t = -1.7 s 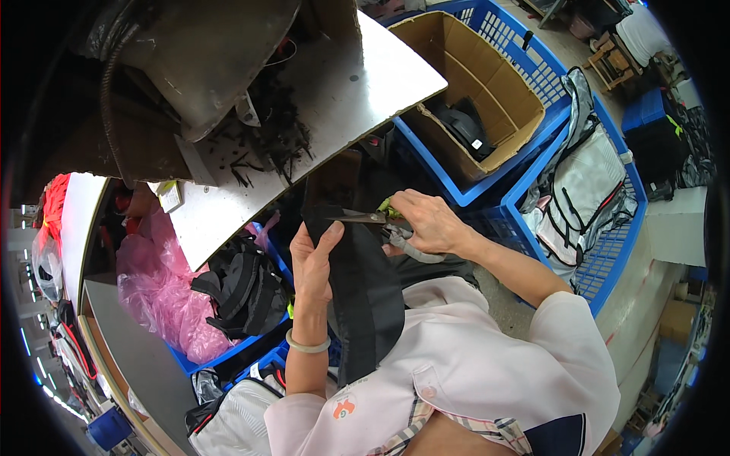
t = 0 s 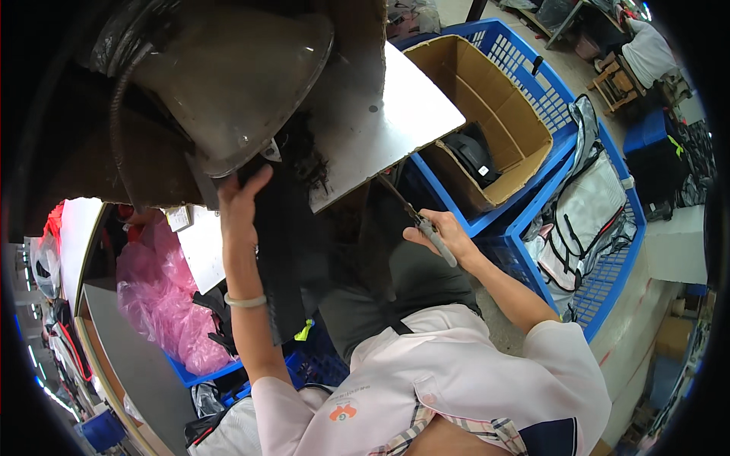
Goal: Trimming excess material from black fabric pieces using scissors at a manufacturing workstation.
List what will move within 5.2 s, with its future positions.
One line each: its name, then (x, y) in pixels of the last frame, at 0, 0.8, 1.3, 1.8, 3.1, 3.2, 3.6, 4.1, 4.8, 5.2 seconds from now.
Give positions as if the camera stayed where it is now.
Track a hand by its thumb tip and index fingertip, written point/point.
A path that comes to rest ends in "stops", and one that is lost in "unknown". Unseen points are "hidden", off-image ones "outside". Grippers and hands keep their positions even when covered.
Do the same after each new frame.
scissors with wrapped handles: (415, 215) (384, 219) (395, 221) (415, 254) (390, 267) (390, 266) (387, 258) (412, 220) (409, 224) (562, 146)
black fabric piece with white label: (283, 234) (356, 270) (381, 265) (357, 285) (358, 292) (358, 291) (353, 289) (277, 214) (324, 221) (513, 131)
left hand: (270, 171)/(257, 158) (322, 223)/(317, 210) (385, 305)/(390, 281) (349, 268)/(349, 257) (353, 275)/(351, 267) (353, 274)/(351, 265) (354, 271)/(354, 260) (265, 186)/(262, 174) (320, 193)/(309, 185) (296, 282)/(296, 280)
right hand: (405, 235)/(431, 235) (362, 254)/(378, 241) (385, 262)/(394, 255) (410, 282)/(423, 259) (391, 296)/(412, 273) (389, 293)/(412, 272) (385, 287)/(408, 266) (401, 237)/(426, 242) (391, 246)/(399, 230) (534, 141)/(537, 133)

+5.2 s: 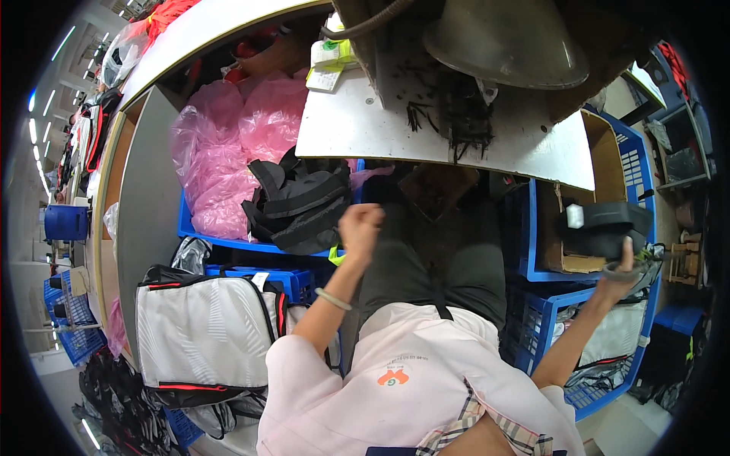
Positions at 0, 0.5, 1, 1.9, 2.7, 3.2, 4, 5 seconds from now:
scissors with wrapped handles: (639, 262) (611, 274) (464, 237) (493, 265) (488, 267) (486, 265) (484, 255) (481, 250)
black fabric piece with white label: (607, 228) (569, 226) stops
black fabric piece: (303, 205) (298, 202) (440, 252) (496, 281) (496, 282) (493, 278) (485, 258) (492, 262)
left hand: (378, 212)/(378, 210) (340, 186)/(331, 183) (434, 220)/(429, 216) (476, 248)/(478, 237) (474, 249)/(474, 244) (471, 247)/(471, 242) (465, 225)/(468, 220) (476, 232)/(476, 225)
right hand: (625, 244)/(628, 241) (603, 259)/(603, 261) (437, 259)/(459, 240) (501, 286)/(507, 269) (485, 287)/(499, 274) (489, 276)/(495, 270) (474, 276)/(491, 256) (476, 267)/(485, 264)

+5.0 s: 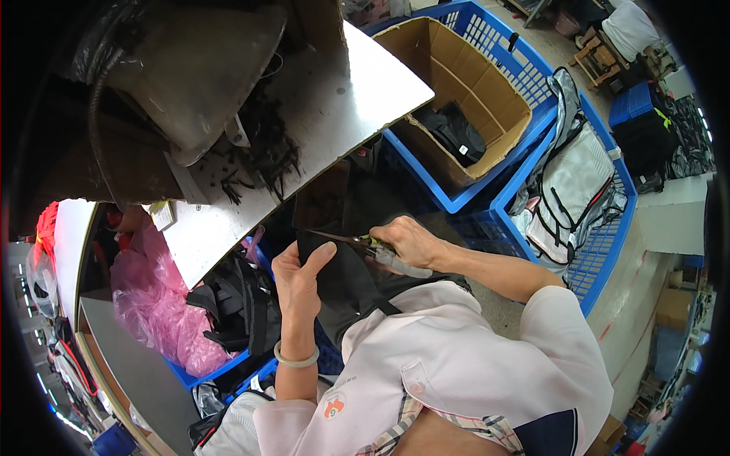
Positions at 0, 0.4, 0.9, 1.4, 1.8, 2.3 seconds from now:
scissors with wrapped handles: (367, 243) (356, 228) (389, 198) (381, 201) (384, 217) (410, 203)
black fabric piece: (340, 279) (326, 258) (256, 204) (321, 225) (341, 254) (363, 238)
left hand: (332, 247)/(330, 240) (311, 230)/(313, 223) (231, 153)/(220, 135) (304, 188)/(303, 182) (315, 233)/(310, 225) (374, 294)/(379, 269)
right hand: (373, 261)/(382, 249) (360, 249)/(371, 237) (382, 218)/(404, 217) (355, 232)/(371, 210) (359, 242)/(375, 223) (384, 237)/(396, 220)

